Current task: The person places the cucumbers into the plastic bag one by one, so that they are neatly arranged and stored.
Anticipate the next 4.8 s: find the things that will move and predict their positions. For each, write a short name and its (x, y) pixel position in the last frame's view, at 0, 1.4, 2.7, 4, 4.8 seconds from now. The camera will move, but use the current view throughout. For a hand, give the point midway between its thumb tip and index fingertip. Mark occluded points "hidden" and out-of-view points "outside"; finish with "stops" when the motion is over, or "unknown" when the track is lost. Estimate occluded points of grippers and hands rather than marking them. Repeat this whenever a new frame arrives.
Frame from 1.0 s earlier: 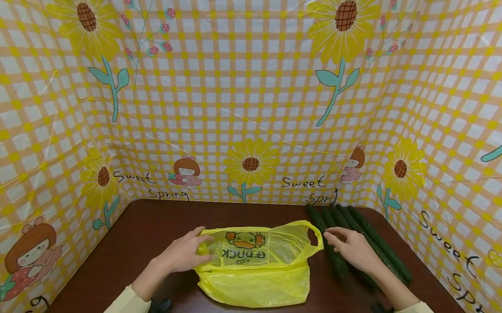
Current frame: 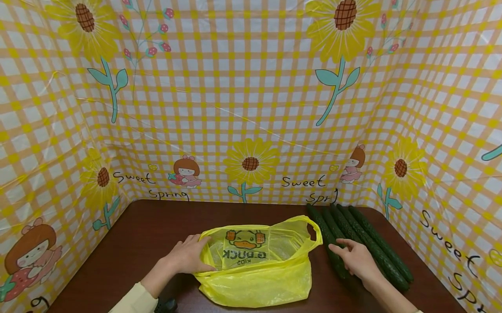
right hand: (344, 240) (343, 252) (342, 252) (346, 248) (353, 242)

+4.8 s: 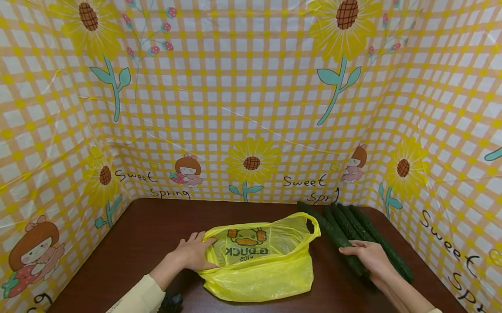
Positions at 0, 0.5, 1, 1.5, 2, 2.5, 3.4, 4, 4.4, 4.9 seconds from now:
long dark green cucumber: (336, 237) (338, 229) (329, 222) (309, 224) (286, 232) (270, 236) (261, 234) stops
right hand: (354, 241) (356, 237) (356, 228) (338, 229) (318, 233) (300, 237) (291, 236) (294, 242) (294, 240) (307, 241)

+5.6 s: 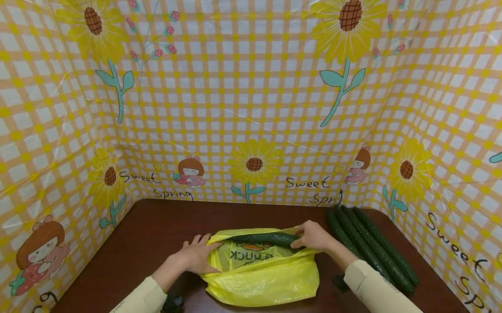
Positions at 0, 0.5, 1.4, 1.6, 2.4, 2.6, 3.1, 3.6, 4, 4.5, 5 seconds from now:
right hand: (304, 240) (304, 237) (305, 234) (306, 231) (324, 222) (332, 223) (349, 229) (361, 240) (367, 249) (373, 258) (374, 263)

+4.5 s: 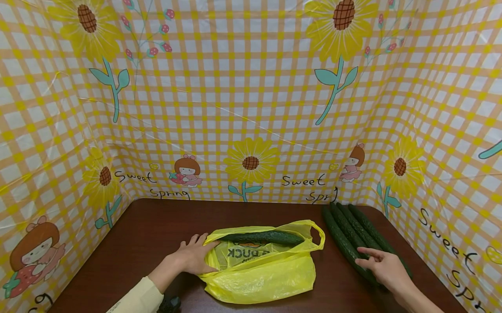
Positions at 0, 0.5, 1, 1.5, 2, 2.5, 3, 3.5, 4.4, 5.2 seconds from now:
right hand: (368, 253) (369, 258) (375, 257) (365, 261) (361, 262) (361, 262) (361, 261) (362, 262) (356, 262) (358, 260)

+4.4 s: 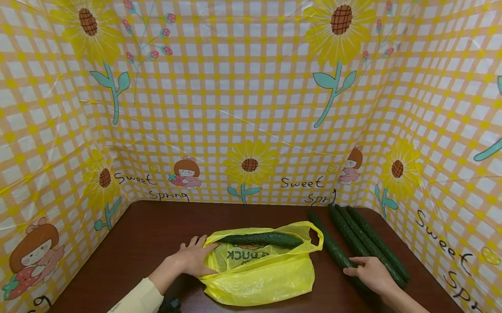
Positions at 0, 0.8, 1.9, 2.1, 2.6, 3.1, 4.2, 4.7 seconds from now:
long dark green cucumber: (335, 252) (336, 250) (340, 234) (339, 232) (330, 231) (316, 237) (279, 247) (268, 249)
right hand: (355, 264) (356, 261) (363, 243) (363, 240) (360, 239) (347, 242) (315, 249) (306, 252)

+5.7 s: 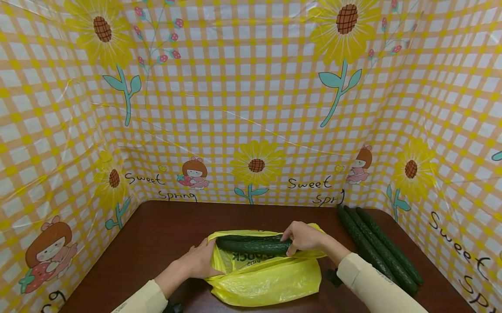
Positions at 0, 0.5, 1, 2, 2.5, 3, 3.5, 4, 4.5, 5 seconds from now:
right hand: (295, 246) (299, 249) (306, 252) (320, 253) (321, 256) (317, 258) (314, 260) (313, 255) (314, 249) (325, 242)

